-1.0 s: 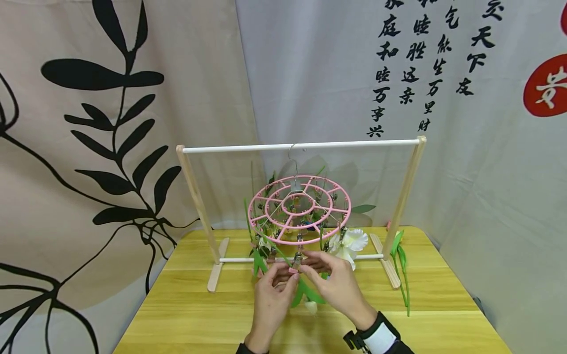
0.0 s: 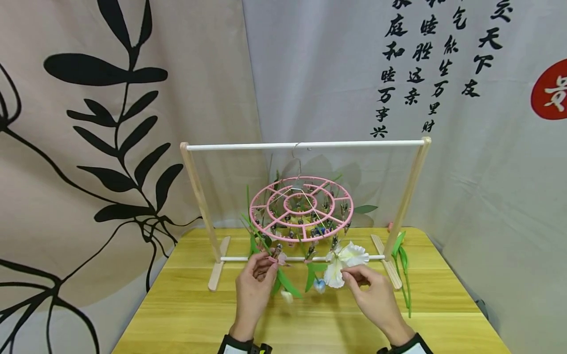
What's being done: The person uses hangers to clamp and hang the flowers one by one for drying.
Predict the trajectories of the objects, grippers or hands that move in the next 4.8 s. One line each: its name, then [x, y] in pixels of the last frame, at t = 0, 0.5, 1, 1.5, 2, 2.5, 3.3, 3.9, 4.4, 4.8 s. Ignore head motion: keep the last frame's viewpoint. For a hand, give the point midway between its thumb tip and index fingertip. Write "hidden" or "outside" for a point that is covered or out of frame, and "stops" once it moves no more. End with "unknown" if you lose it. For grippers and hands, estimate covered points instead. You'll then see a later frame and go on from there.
white tulip with green leaves: [275, 265] [265, 261] [266, 257] [283, 266] stops
yellow tulip with green leaves: [405, 264] [405, 264] [405, 264] [405, 262] [400, 264] [403, 267] [394, 271] [371, 289] [347, 289] [347, 293]
left hand: [272, 259] [261, 255] [259, 255] [260, 266] [275, 278] [293, 291] [329, 307] [322, 304] [303, 299] [299, 298]
right hand: [339, 273] [388, 269] [403, 287] [405, 294] [405, 299] [400, 289] [362, 288] [331, 302] [335, 298] [329, 296]

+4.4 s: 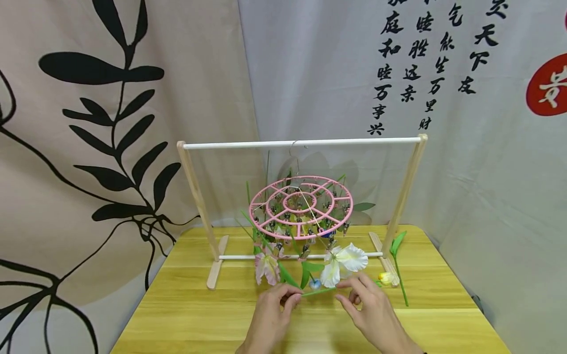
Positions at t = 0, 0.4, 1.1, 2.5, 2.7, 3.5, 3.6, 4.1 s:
yellow tulip with green leaves: [341, 286] [342, 288] [334, 280] [313, 285] [312, 285] [311, 286] [311, 285] [310, 281]
left hand: [300, 297] [295, 296] [306, 287] [311, 285] [310, 286] [309, 284] stops
right hand: [331, 296] [326, 294] [327, 272] [351, 221] [343, 221] [337, 233] [336, 235] [324, 246]

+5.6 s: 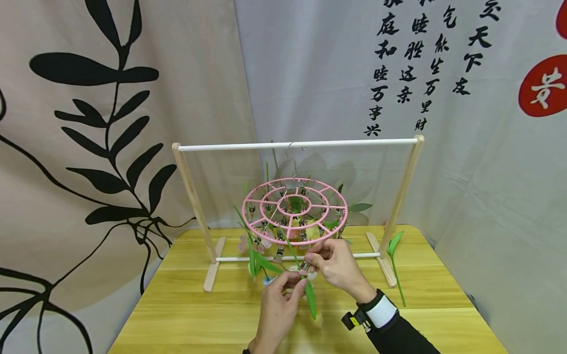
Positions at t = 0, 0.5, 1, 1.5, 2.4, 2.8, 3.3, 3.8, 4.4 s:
yellow tulip with green leaves: [307, 279] [306, 278] [299, 276] [296, 271] [289, 262] [291, 264] [314, 262] stops
left hand: [304, 278] [303, 278] [298, 275] [295, 271] [289, 271] [293, 272] [295, 275] [297, 287] [307, 294]
right hand: [303, 257] [299, 259] [292, 256] [287, 251] [337, 263] [388, 275] [399, 297] [393, 290] [368, 281]

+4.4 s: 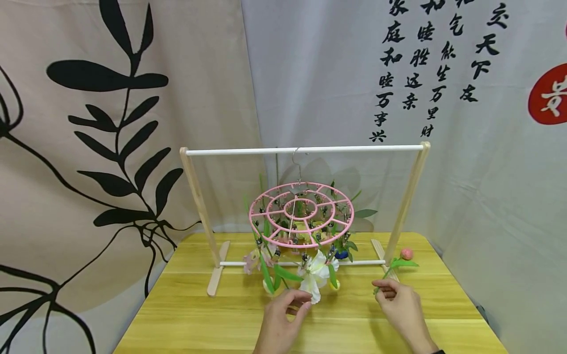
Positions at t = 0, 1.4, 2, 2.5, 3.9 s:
pink tulip with green leaves: [392, 267] [328, 283] [331, 294] [320, 301] [308, 296]
left hand: [310, 300] [346, 294] [339, 299] [325, 299] [310, 295]
right hand: [372, 288] [320, 277] [329, 266] [357, 236] [338, 234]

